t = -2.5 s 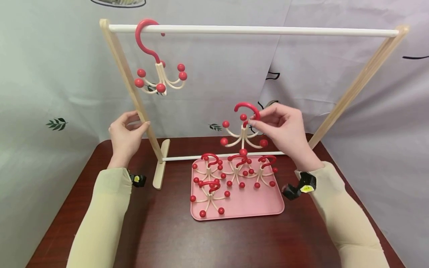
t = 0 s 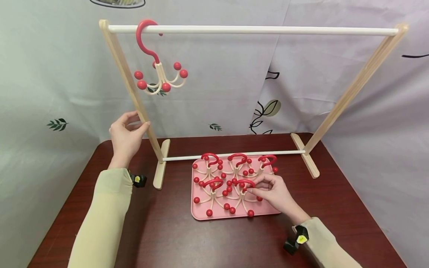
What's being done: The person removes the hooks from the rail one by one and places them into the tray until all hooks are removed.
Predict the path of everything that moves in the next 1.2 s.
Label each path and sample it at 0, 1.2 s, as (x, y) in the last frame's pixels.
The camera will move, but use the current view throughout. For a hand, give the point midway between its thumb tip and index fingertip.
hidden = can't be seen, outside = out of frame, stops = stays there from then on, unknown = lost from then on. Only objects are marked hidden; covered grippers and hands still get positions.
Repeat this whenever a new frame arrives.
right hand: (248, 189) (232, 101)

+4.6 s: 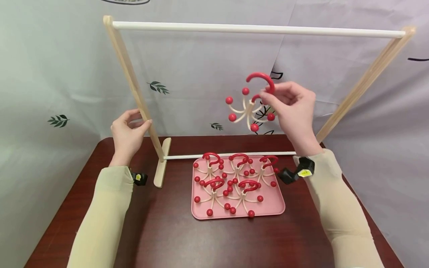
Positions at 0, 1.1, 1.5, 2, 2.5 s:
red and cream multi-prong hook: (250, 106) (281, 162) (279, 183) (273, 192) (269, 194)
right hand: (262, 90) (299, 159) (291, 175) (283, 184) (278, 187)

